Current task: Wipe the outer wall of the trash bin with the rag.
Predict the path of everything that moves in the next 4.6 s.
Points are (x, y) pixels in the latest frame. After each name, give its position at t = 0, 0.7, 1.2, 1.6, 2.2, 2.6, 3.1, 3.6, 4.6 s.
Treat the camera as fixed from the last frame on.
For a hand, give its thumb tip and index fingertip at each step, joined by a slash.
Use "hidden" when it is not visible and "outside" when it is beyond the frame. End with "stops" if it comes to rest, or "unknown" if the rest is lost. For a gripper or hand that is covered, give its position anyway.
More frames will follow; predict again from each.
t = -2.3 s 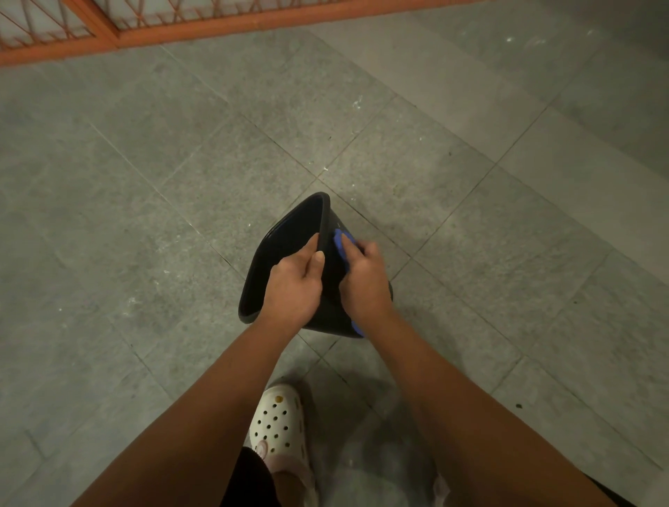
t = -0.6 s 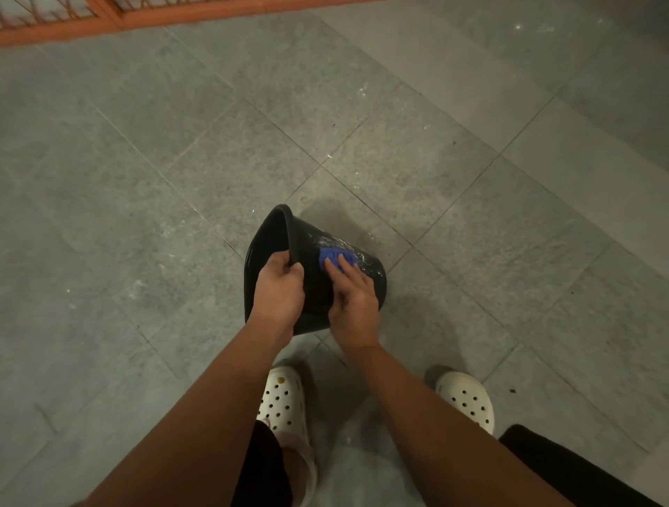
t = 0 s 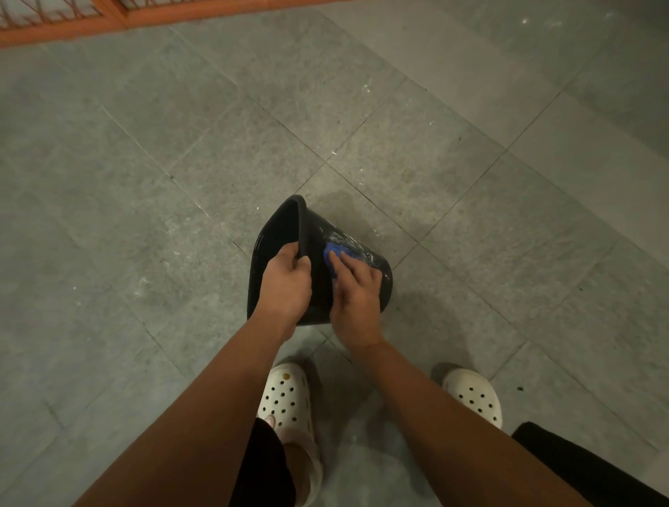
blue rag: (337, 255) (356, 263) (348, 265) (345, 261) (349, 264) (348, 263) (349, 263) (347, 267) (364, 279)
left hand: (304, 256)/(317, 242) (305, 258)/(314, 243) (301, 258)/(310, 242) (304, 257)/(313, 241) (296, 255)/(307, 241) (301, 257)/(310, 245) (300, 247)/(311, 257) (294, 250)/(308, 252) (299, 251)/(306, 241)
right hand: (339, 282)/(335, 253) (355, 295)/(355, 257) (351, 301)/(349, 260) (350, 295)/(345, 257) (356, 294)/(350, 258) (348, 284)/(348, 263) (351, 280)/(349, 259) (353, 291)/(349, 262) (368, 300)/(370, 267)

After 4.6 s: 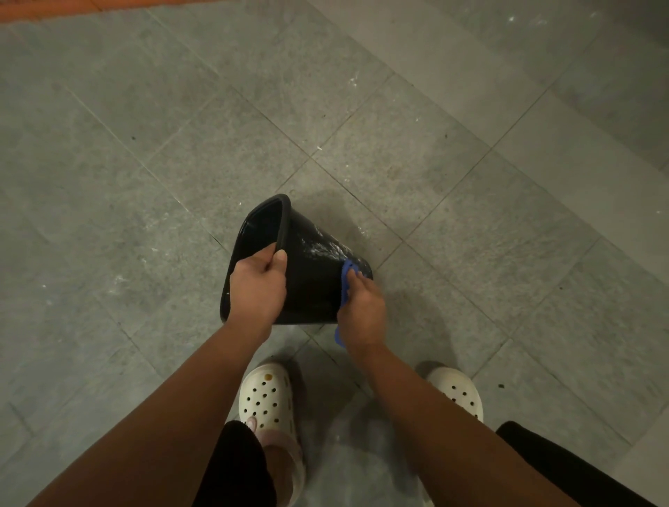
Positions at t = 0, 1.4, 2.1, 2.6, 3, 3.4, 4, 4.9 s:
blue rag: (347, 278) (350, 275) (355, 285) (353, 281) (350, 275) (340, 261) (346, 281) (340, 259)
left hand: (278, 250)/(286, 239) (279, 246)/(287, 239) (281, 247)/(289, 242) (279, 249)/(292, 245) (275, 251)/(283, 240) (276, 252)/(274, 230) (280, 251)/(278, 228) (284, 251)/(287, 225)
right hand: (351, 300)/(353, 266) (354, 290)/(358, 251) (354, 290)/(364, 261) (360, 286)/(359, 249) (355, 280)/(354, 253) (349, 279)/(344, 251) (350, 276)/(355, 252) (344, 276)/(341, 252)

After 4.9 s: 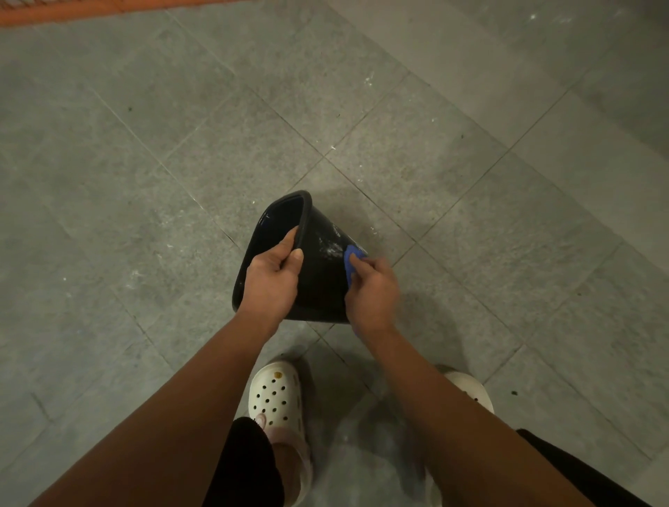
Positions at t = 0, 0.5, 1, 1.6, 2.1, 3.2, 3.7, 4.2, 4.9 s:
black plastic trash bin: (307, 262) (308, 262) (310, 262) (312, 263) (316, 264) (316, 269) (320, 269) stops
blue rag: (352, 259) (339, 255) (337, 251) (331, 233) (338, 231) (331, 247) (337, 251) (336, 252) (349, 257)
left hand: (297, 250)/(301, 224) (300, 250)/(305, 227) (304, 250)/(314, 227) (304, 252)/(313, 229) (310, 255)/(325, 242) (294, 243)/(309, 248) (308, 251)/(321, 242) (316, 263)/(331, 246) (312, 255)/(325, 243)
right hand: (356, 276)/(353, 253) (343, 275)/(340, 251) (340, 274)/(335, 253) (339, 255)/(335, 227) (340, 245)/(342, 225) (334, 267)/(335, 241) (340, 273)/(338, 246) (335, 267)/(337, 242) (354, 276)/(352, 249)

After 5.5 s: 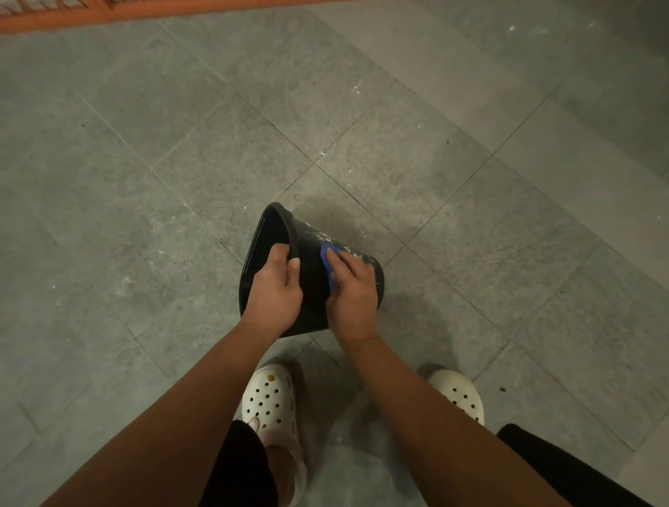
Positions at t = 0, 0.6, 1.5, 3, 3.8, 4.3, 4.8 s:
blue rag: (328, 258) (345, 258) (360, 264) (358, 266) (357, 264) (365, 269) (367, 288)
right hand: (335, 285)/(333, 251) (357, 278)/(353, 249) (365, 284)/(365, 257) (363, 282)/(361, 269) (367, 281)/(362, 256) (377, 280)/(373, 257) (374, 284)/(371, 269)

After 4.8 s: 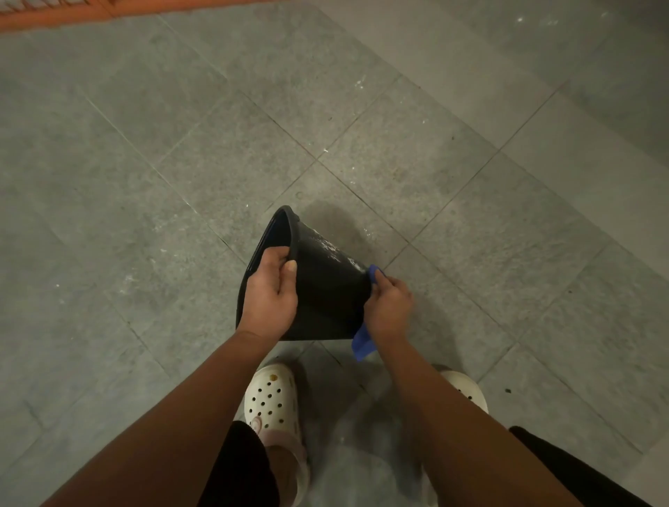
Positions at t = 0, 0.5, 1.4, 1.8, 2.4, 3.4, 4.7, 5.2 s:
black plastic trash bin: (306, 280) (308, 271) (304, 263) (306, 259) (307, 257) (304, 258) stops
blue rag: (370, 287) (378, 282) (359, 259) (363, 261) (362, 274) (350, 264) (358, 259) (362, 262)
left hand: (291, 261)/(295, 251) (286, 242)/(301, 247) (271, 247)/(284, 242) (279, 249)/(289, 235) (278, 247)/(286, 231) (283, 252)/(294, 238) stops
right hand: (378, 283)/(375, 268) (374, 297)/(377, 289) (359, 277)/(358, 256) (364, 279)/(363, 256) (360, 293)/(366, 269) (354, 283)/(353, 258) (362, 291)/(362, 251) (367, 291)/(367, 252)

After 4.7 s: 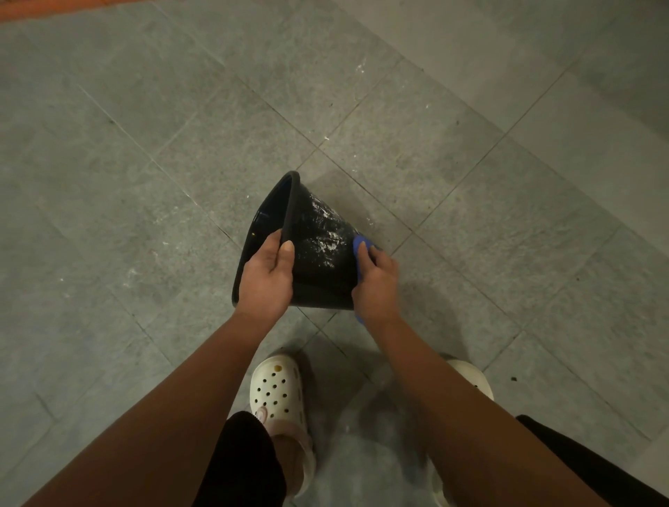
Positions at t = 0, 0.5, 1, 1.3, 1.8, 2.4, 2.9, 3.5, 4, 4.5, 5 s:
blue rag: (361, 249) (365, 251) (374, 263) (370, 262) (370, 258) (338, 252) (339, 239) (341, 236) (330, 247) (319, 246) (317, 251)
left hand: (286, 241)/(294, 229) (284, 240)/(291, 226) (289, 238)/(297, 224) (294, 240)/(301, 226) (298, 239)/(306, 223) (291, 237)/(301, 226) (301, 238)/(313, 225) (298, 236)/(311, 220) (288, 233)/(305, 224) stops
right hand: (365, 281)/(365, 241) (370, 281)/(370, 241) (375, 283)/(378, 248) (378, 273)/(376, 239) (374, 276)/(377, 246) (341, 283)/(337, 251) (345, 271)/(339, 236) (346, 263)/(347, 226) (333, 278)/(331, 241) (327, 278)/(316, 247) (323, 283)/(311, 254)

